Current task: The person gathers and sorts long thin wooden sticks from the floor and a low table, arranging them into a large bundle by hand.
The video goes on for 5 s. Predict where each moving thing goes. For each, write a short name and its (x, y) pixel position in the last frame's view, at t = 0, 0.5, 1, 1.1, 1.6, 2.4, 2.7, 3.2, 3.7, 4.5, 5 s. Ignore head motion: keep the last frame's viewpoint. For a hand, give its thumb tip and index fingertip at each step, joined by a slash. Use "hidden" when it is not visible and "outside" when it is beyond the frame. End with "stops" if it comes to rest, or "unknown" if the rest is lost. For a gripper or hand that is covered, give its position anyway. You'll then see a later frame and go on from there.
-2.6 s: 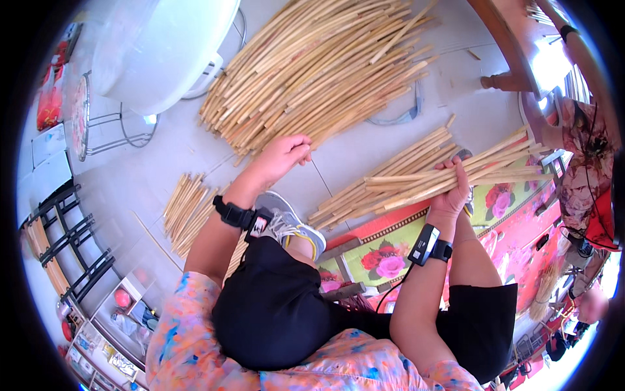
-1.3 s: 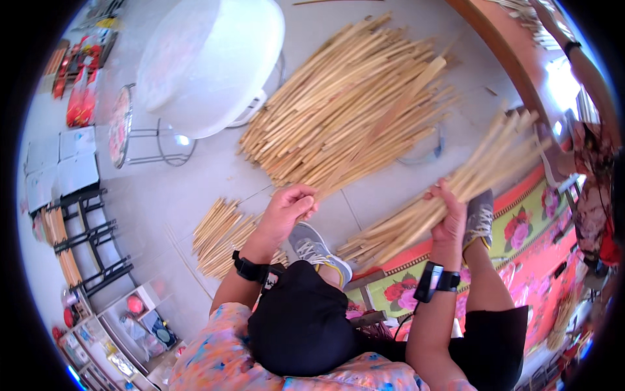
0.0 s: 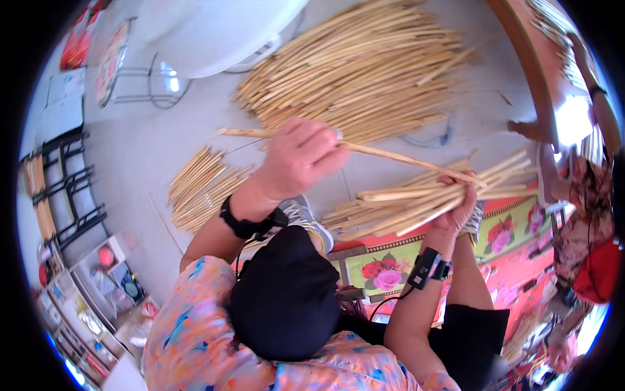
slightly bent wooden stick: (353, 148) (338, 145) (370, 172) (372, 175) (379, 178) (343, 52) outside hidden hidden hidden hidden
pale wooden stick: hidden hidden hidden hidden hidden hidden hidden (352, 143) (352, 146) (325, 60) (351, 64)
left hand: (333, 153)/(341, 150) (347, 156)/(350, 155) (380, 179)/(378, 174) (383, 180)/(377, 179) (393, 182)/(387, 184) (292, 134)/(299, 138) outside (328, 158)/(324, 154) (323, 160)/(322, 157) (319, 122)/(333, 118) (327, 129)/(330, 116)
right hand: (470, 185)/(471, 173) (469, 184)/(468, 176) (455, 179)/(458, 164) (457, 180)/(461, 165) (459, 176)/(464, 168) (463, 175)/(463, 162) (459, 172)/(461, 162) (458, 179)/(457, 171) (454, 178)/(454, 172) (454, 179)/(452, 173) (451, 181)/(450, 177)

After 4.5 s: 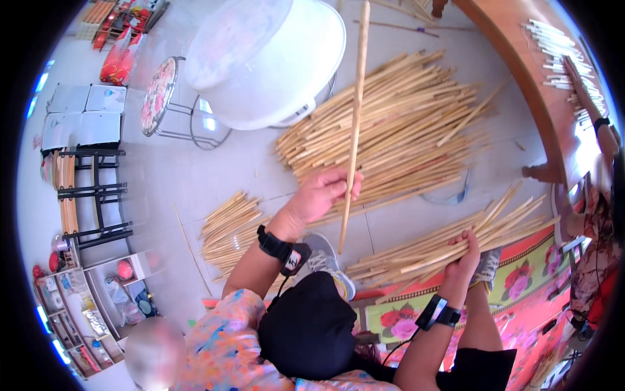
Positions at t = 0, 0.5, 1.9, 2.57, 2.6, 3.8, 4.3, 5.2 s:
bundle of wooden sticks: (461, 245) (462, 248) (464, 243) (457, 249) (456, 251) (431, 231) (433, 228) (475, 236)
pale wooden stick: (355, 127) (379, 129) (380, 141) (349, 164) (352, 168) (430, 218) (426, 214) (369, 119)
left hand: (349, 183)/(361, 179) (356, 188)/(359, 177) (348, 188)/(359, 180) (347, 164)/(352, 153) (348, 164)/(355, 153) (430, 205)/(430, 203) (426, 197)/(427, 196) (330, 43)/(333, 37)
right hand: (471, 231)/(470, 225) (468, 232)/(467, 229) (468, 229)/(469, 225) (468, 230)/(467, 220) (468, 230)/(466, 218) (415, 243)/(417, 222) (413, 244)/(413, 223) (455, 248)/(458, 236)

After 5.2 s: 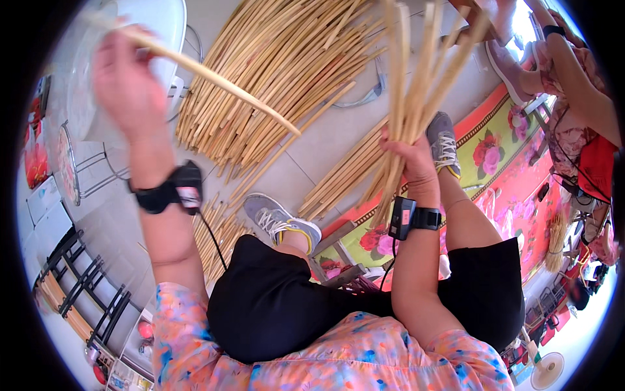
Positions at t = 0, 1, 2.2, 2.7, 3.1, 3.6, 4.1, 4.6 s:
bundle of wooden sticks: (405, 122) (359, 99) (379, 110) (476, 123) (459, 124) (431, 122) (401, 120) (355, 133)
pale wooden stick: (195, 67) (347, 97) (312, 93) (347, 141) (354, 174) (356, 171) hidden hidden
long straight wooden stick: (285, 146) (285, 146) (285, 146) (285, 146) (285, 146) (294, 137) (293, 106) (336, 121)
left hand: (126, 35)/(132, 25) (371, 114)/(349, 88) (323, 93)/(339, 82) (358, 148)/(358, 134) (354, 167)/(357, 154) (295, 136)/(294, 132) (287, 80)/(300, 77) (336, 109)/(343, 111)
right hand: (387, 144)/(385, 129) (342, 133)/(355, 120) (354, 127)/(363, 113) (461, 105)/(471, 106) (449, 105)/(459, 103) (424, 107)/(427, 94) (386, 118)/(389, 102) (341, 147)/(331, 125)

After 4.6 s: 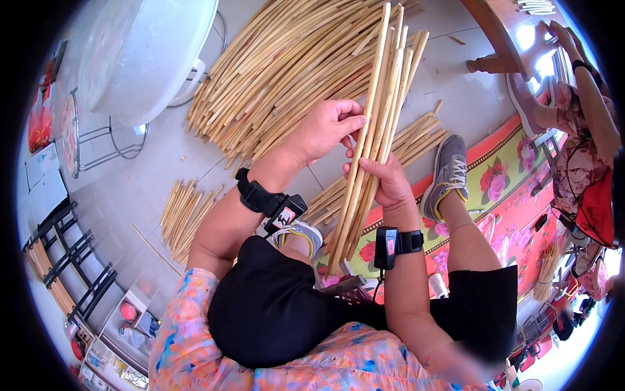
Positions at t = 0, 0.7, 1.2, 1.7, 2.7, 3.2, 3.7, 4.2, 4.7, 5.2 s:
bundle of wooden sticks: (379, 147) (379, 152) (374, 148) (376, 153) (408, 156) (411, 157) (407, 154) (402, 154) (397, 153) (395, 155)
long straight wooden stick: (364, 132) (364, 141) (354, 142) (352, 131) hidden hidden hidden hidden hidden hidden
wooden stick with reddish marks: hidden hidden hidden hidden (320, 120) (325, 126) (323, 92) (283, 77) (274, 87) (292, 120)
left hand: (365, 120)/(371, 123) (364, 132)/(368, 134) (364, 135)/(364, 133) (359, 130)/(366, 126) (313, 135)/(312, 133) (315, 139)/(316, 136) (303, 129)/(307, 128) (279, 118)/(299, 116) (271, 113)/(288, 119) (287, 105)/(288, 106)
right hand: (364, 159)/(356, 135) (365, 164)/(356, 144) (359, 166)/(350, 147) (367, 165)/(353, 149) (400, 155)/(401, 142) (398, 154)/(402, 143) (403, 151)/(404, 138) unknown

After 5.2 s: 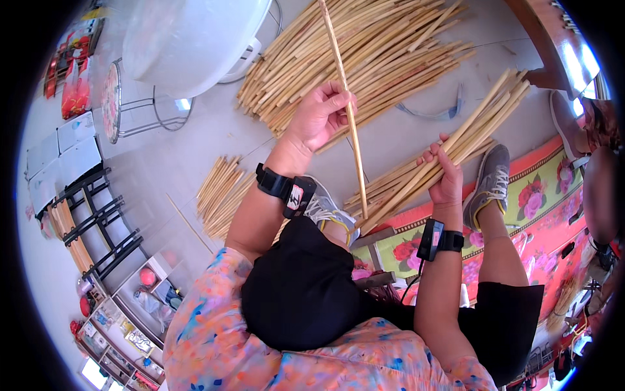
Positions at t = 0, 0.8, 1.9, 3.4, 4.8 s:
bundle of wooden sticks: (444, 156) (427, 155) (465, 161) (460, 157) (455, 153)
wooden stick with reddish marks: (349, 108) (423, 141) hidden hidden hidden
brownish wooden stick: hidden hidden (370, 141) (336, 95) (151, 27)
left hand: (345, 92)/(346, 93) (417, 142)/(413, 139) (368, 148)/(361, 140) (335, 89)/(348, 87) (137, 61)/(142, 58)
right hand: (441, 150)/(442, 134) (411, 161)/(409, 147) (460, 162)/(461, 144) (457, 162)/(459, 143) (450, 152)/(456, 141)

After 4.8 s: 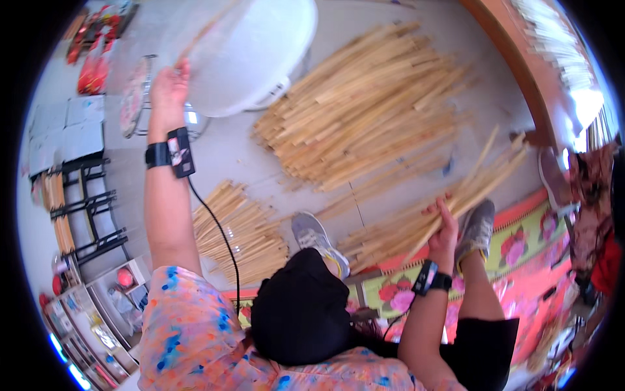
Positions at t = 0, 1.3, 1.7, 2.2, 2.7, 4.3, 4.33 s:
pair of wooden sticks: (376, 186) (382, 181) (367, 142) (228, 28) (219, 20) hidden hidden
left hand: (178, 62)/(182, 60) (357, 196)/(355, 191) (341, 186)/(353, 182) (200, 85)/(202, 70) (193, 61)/(189, 50) (369, 213)/(374, 214) (369, 213)/(374, 213)
right hand: (445, 206)/(451, 196) (445, 207)/(450, 197) (446, 208)/(451, 195) (440, 205)/(446, 193) (438, 204)/(445, 192) (426, 205)/(432, 193) (426, 205)/(432, 193)

